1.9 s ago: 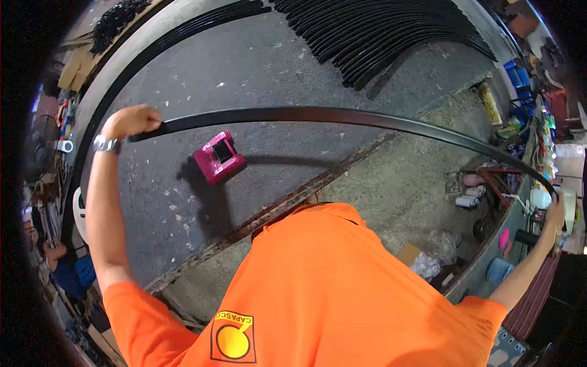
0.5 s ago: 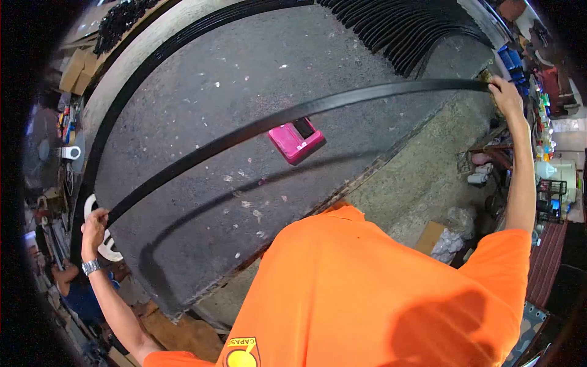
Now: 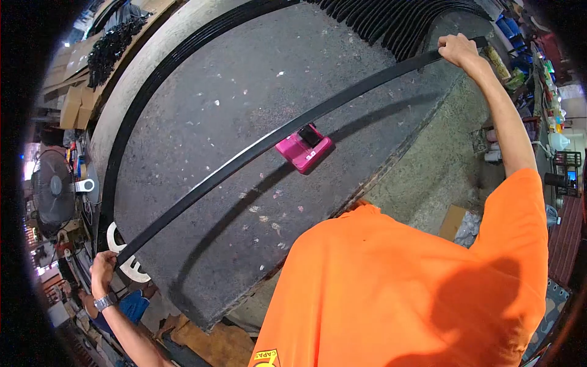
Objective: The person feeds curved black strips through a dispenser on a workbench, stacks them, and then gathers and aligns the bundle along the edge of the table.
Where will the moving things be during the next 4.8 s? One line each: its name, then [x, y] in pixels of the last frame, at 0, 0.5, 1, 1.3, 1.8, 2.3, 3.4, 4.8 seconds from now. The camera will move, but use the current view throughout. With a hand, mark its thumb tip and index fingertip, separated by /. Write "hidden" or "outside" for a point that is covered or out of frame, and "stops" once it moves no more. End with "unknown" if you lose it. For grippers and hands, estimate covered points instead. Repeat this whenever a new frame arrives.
long curved black strip: [284, 131] [277, 114] [243, 136] [220, 144] [209, 144] [162, 220] [162, 220] [227, 121]
left hand: [111, 259]/[112, 255] [114, 253]/[112, 250] [109, 265]/[106, 258] [115, 275]/[114, 273] [195, 289]/[194, 285] [212, 286]/[205, 286] [205, 294]/[201, 295] [176, 263]/[160, 247]
right hand: [444, 49]/[444, 47] [450, 51]/[450, 48] [475, 43]/[473, 38] [432, 20]/[427, 16] [396, 93]/[392, 92] [379, 129]/[381, 112] [382, 130]/[383, 113] [383, 89]/[370, 73]

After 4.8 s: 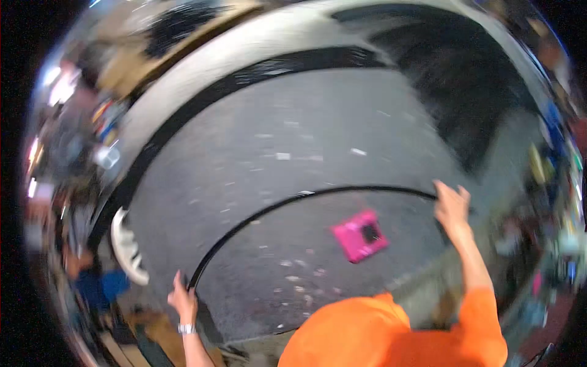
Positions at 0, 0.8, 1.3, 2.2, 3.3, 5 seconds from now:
long curved black strip: [298, 197] [211, 104] [238, 91] [250, 87] [201, 116] hidden
left hand: [190, 293]/[177, 273] [133, 199]/[126, 184] [149, 188]/[139, 178] [157, 193]/[151, 189] [159, 190]/[153, 186] [320, 280]/[320, 265]
right hand: [443, 199]/[439, 181] [346, 69]/[336, 58] [328, 91]/[335, 80] [392, 66]/[388, 62] [362, 102]/[360, 90] [366, 357]/[367, 357]

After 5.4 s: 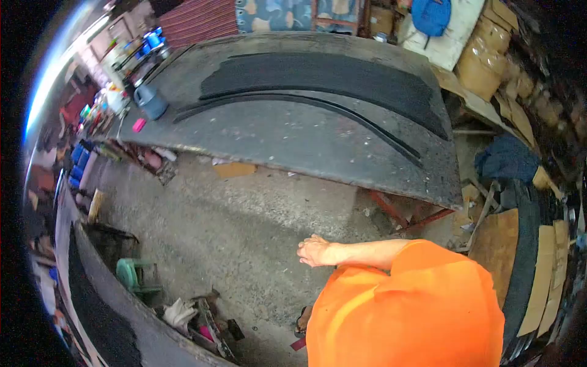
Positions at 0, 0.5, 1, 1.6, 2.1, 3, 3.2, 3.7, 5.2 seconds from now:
bundle of black strips: [316, 86] [316, 86] [316, 86] [348, 110] [338, 112] [318, 118] [317, 125] [341, 130] [361, 151]

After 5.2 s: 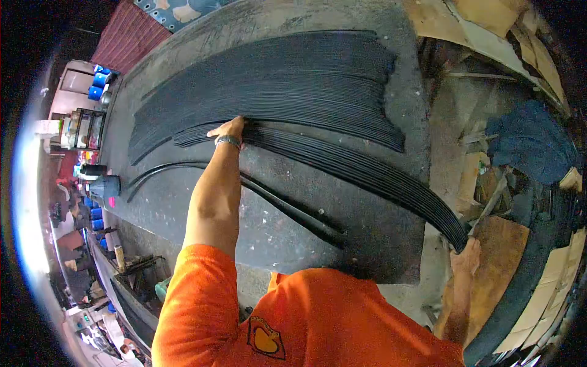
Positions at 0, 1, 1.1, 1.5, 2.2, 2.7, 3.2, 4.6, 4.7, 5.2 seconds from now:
bundle of black strips: [312, 153] [172, 315] [177, 342] [215, 357] outside [180, 358] outside outside outside outside
left hand: [241, 118]/[225, 126] [90, 291]/[89, 287] [117, 316]/[117, 314] [220, 337]/[222, 335] [271, 360]/[267, 357] outside outside outside outside outside
right hand: [457, 250]/[471, 238] [530, 234]/[556, 228] [546, 250]/[576, 253] unknown

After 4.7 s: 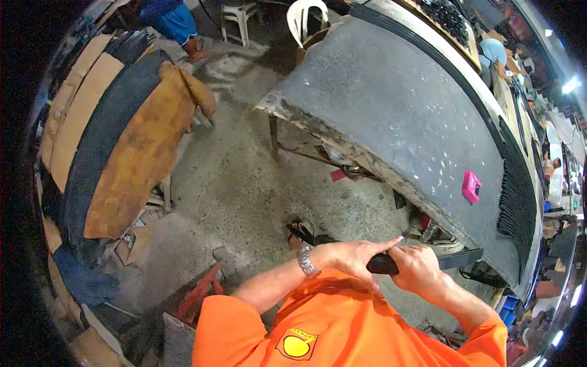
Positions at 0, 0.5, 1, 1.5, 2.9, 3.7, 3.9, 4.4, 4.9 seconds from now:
bundle of black strips: [382, 263] [426, 266] [464, 275] [442, 271] [441, 170] [448, 186] [450, 188] [449, 186] [439, 171]
left hand: [377, 288]/[398, 237] [376, 273]/[396, 248] [405, 252]/[423, 230] [385, 241]/[395, 225] [379, 122]/[390, 111] [414, 163]/[421, 140] [416, 165]/[421, 143] [419, 164]/[422, 144] [430, 176]/[430, 153]
right hand: [395, 267]/[397, 259] [492, 280]/[495, 262] [527, 291]/[534, 269] [508, 285]/[515, 259] [481, 227]/[487, 213] [470, 226]/[475, 213] [470, 226]/[477, 212] [462, 224]/[476, 211] [461, 213]/[473, 200]

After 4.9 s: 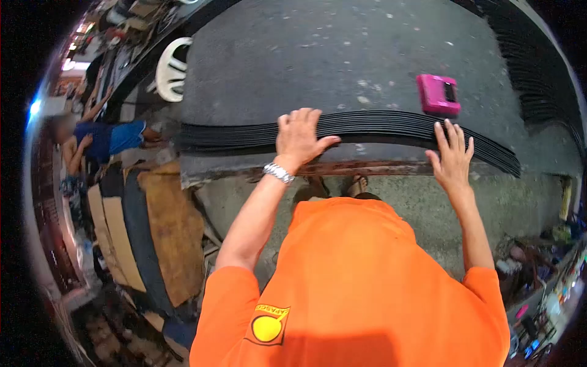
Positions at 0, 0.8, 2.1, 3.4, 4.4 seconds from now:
bundle of black strips: [347, 124] [250, 133] [208, 137] [211, 136] [218, 132]
left hand: [336, 140]/[318, 113] [212, 153]/[199, 135] [164, 145]/[161, 140] [170, 176]/[162, 163] [179, 157]/[160, 144]
right hand: [430, 150]/[438, 123] [338, 134]/[344, 106] [240, 150]/[234, 117] [254, 144]/[244, 120] [262, 145]/[263, 110]

